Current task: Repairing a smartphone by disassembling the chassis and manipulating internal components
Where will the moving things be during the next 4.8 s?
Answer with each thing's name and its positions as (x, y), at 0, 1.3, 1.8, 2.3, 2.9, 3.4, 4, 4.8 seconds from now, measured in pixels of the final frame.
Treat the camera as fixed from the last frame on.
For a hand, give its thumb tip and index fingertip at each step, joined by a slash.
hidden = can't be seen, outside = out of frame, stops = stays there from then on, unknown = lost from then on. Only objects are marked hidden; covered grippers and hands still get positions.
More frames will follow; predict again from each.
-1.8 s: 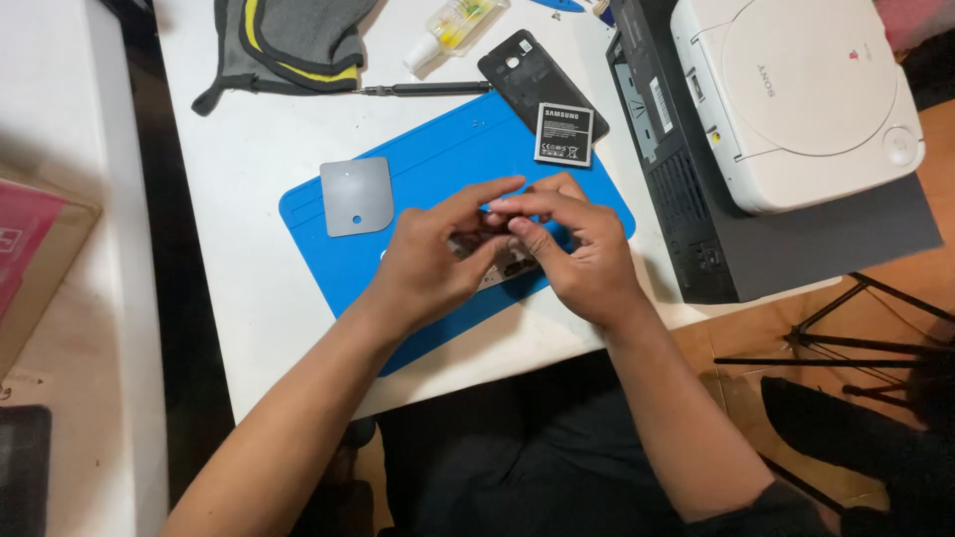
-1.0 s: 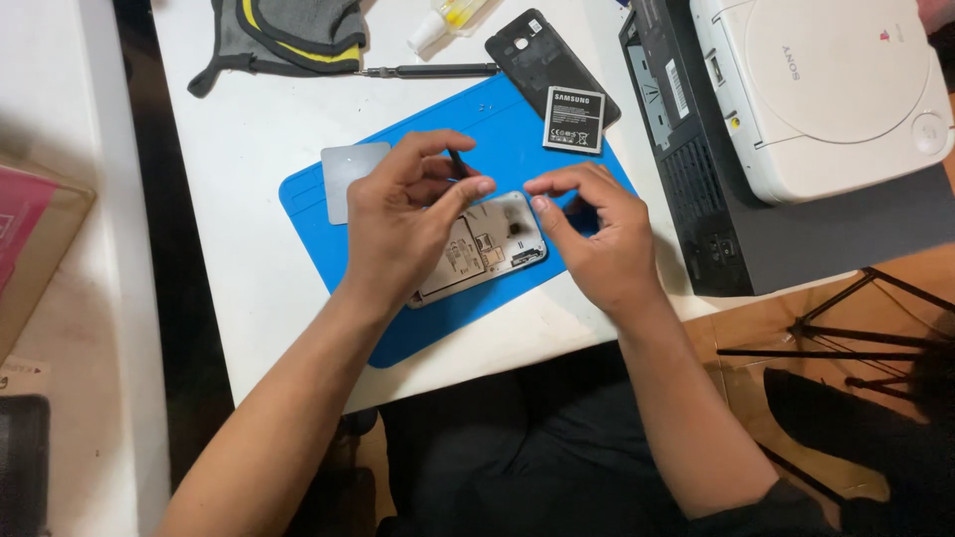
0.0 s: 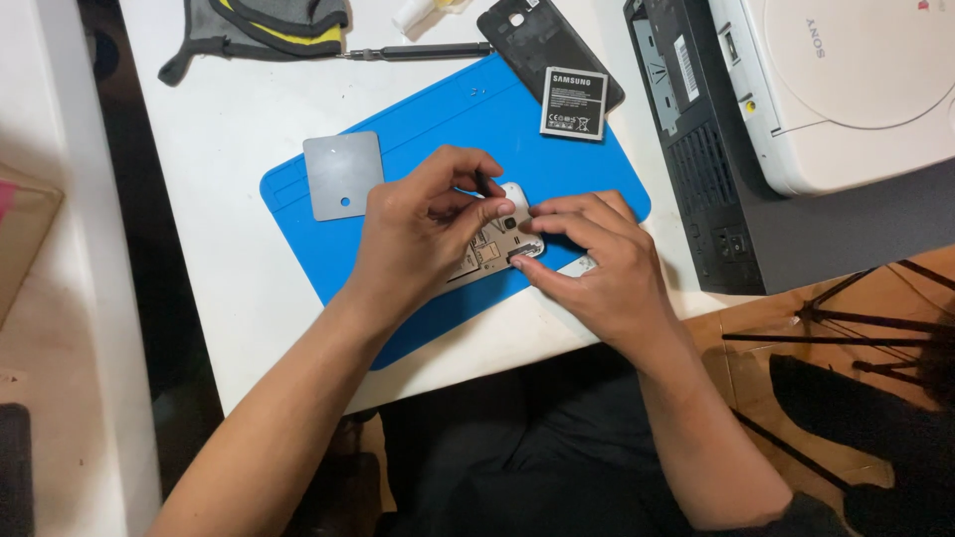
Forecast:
opened silver smartphone: (476, 240) (471, 264) (477, 266) (483, 264) stops
small black precision screwdriver: (483, 188) (429, 152) (442, 164) (442, 174) (441, 186) hidden hidden (436, 175)
left hand: (504, 203)/(497, 167) (449, 158)/(440, 146) (454, 171)/(458, 152) (460, 193)/(490, 149) (473, 187)/(472, 154) (467, 184)/(486, 147) (471, 178)/(469, 151) (473, 176)/(460, 145)
right hand: (517, 256)/(526, 227) (443, 298)/(484, 167) (447, 292)/(489, 171) (446, 293)/(493, 182) (448, 293)/(490, 173) (443, 295)/(492, 171) (445, 295)/(491, 173) (449, 291)/(488, 202)

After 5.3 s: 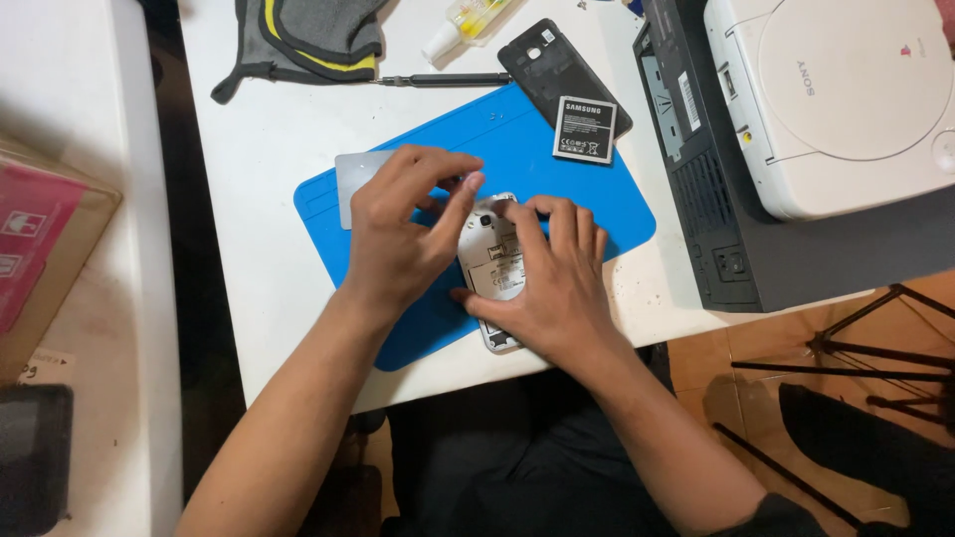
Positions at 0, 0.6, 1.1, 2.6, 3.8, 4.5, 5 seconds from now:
small black precision screwdriver: (455, 183) (462, 172) (460, 170) (451, 172) (441, 172) (437, 166) (442, 178)
left hand: (479, 178)/(483, 167) (477, 180)/(477, 149) (477, 180)/(476, 159) (476, 181)/(456, 166) (468, 177)/(465, 153) (461, 174)/(461, 144) (454, 183)/(476, 144)
right hand: (461, 299)/(501, 210) (462, 298)/(503, 206) (462, 298)/(503, 206) (459, 298)/(485, 219) stops

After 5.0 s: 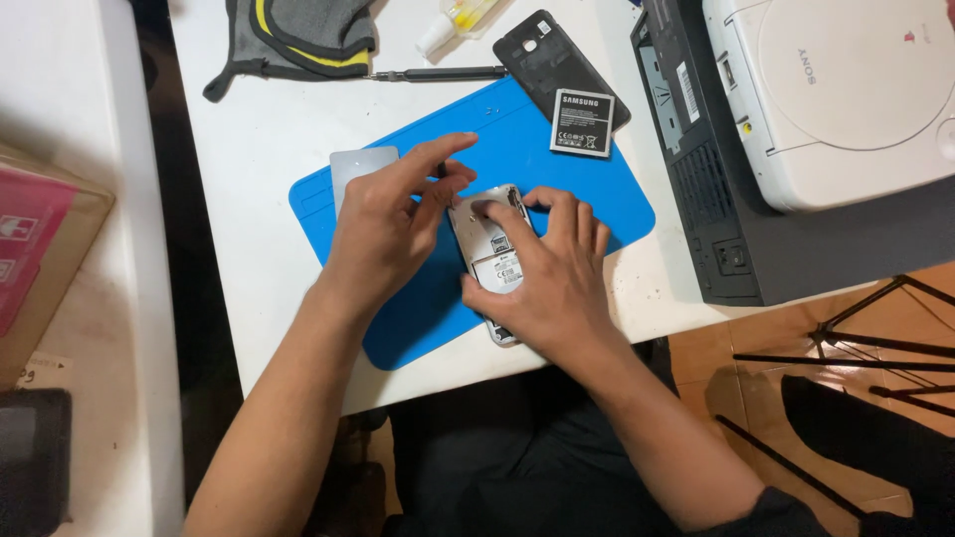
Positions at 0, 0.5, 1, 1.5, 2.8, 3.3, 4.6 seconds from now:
left hand: (451, 179)/(473, 139) (455, 185)/(482, 160) (455, 183)/(474, 138) (463, 182)/(463, 181) (467, 182)/(455, 197) (463, 180)/(460, 174) (457, 181)/(449, 114)
right hand: (468, 281)/(484, 211) (470, 277)/(487, 208) (467, 280)/(490, 207) (467, 279)/(488, 206) (441, 179)/(426, 168) (449, 167)/(429, 152) (457, 176)/(435, 149)

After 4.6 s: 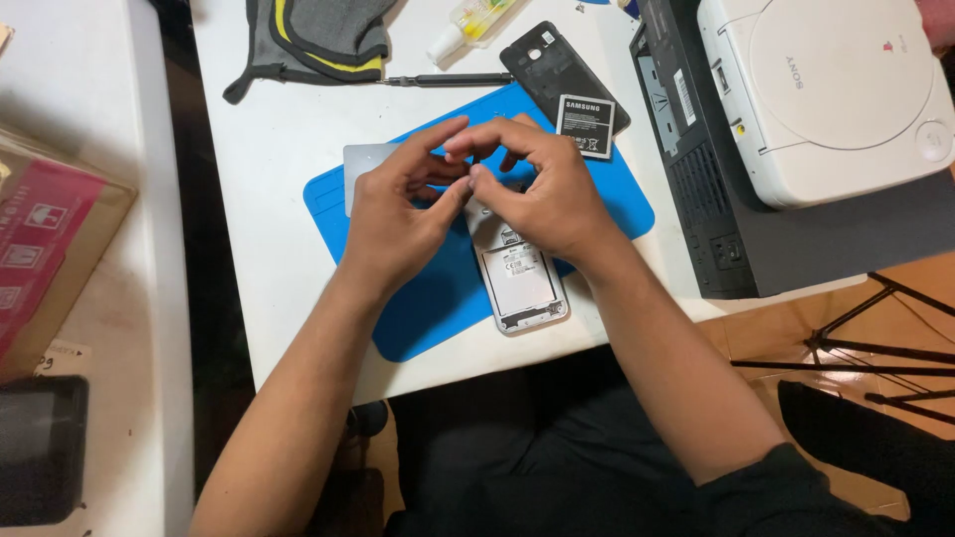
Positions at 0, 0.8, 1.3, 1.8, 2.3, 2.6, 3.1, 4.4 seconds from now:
left hand: (469, 180)/(463, 116) (466, 186)/(468, 124) (467, 176)/(465, 125) (453, 160)/(444, 132) (459, 163)/(444, 148) (458, 162)/(441, 151) (467, 165)/(451, 151) (472, 167)/(462, 159)
right hand: (471, 174)/(451, 147) (469, 173)/(458, 147) (459, 175)/(455, 152) (481, 159)/(461, 138) (486, 277)/(508, 221) (484, 285)/(507, 218) (486, 286)/(509, 217) (496, 293)/(494, 227)

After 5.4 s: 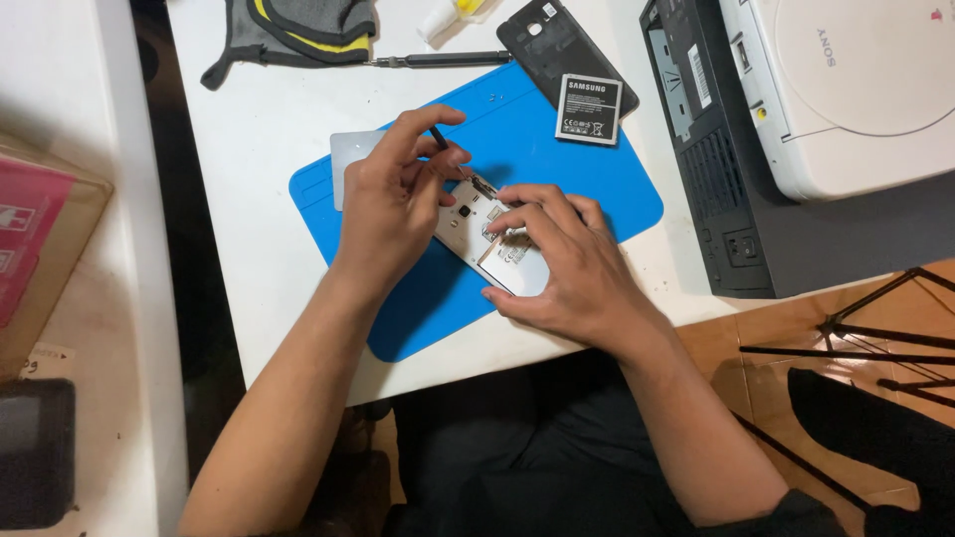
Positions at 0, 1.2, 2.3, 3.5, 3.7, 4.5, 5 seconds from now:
left hand: (444, 158)/(460, 121) (475, 153)/(467, 132) (465, 152)/(473, 102) (461, 146)/(473, 112) (473, 155)/(476, 135) (473, 148)/(449, 132) (466, 147)/(437, 134)
right hand: (491, 294)/(494, 235) (495, 297)/(499, 216) (494, 297)/(489, 227) (489, 297)/(478, 239) stops

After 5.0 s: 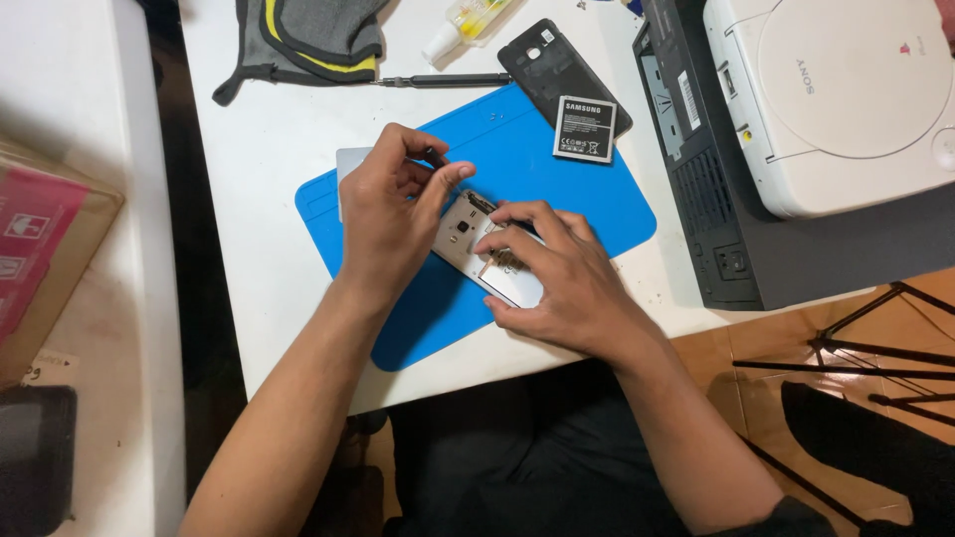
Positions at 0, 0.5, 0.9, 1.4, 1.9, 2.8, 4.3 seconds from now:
small black precision screwdriver: (439, 163) (439, 164) (442, 166) (447, 163) (441, 160) (447, 167) (486, 187)
left hand: (467, 162)/(440, 150) (461, 158)/(437, 152) (461, 161)/(444, 155) (463, 166)/(457, 153) (457, 161)/(453, 145) (459, 165)/(471, 140) (498, 191)/(497, 184)
right hand: (489, 303)/(479, 252) (489, 306)/(481, 252) (490, 306)/(480, 252) (490, 304)/(480, 252) (489, 303)/(481, 252) (488, 304)/(480, 250) (481, 295)/(526, 194)

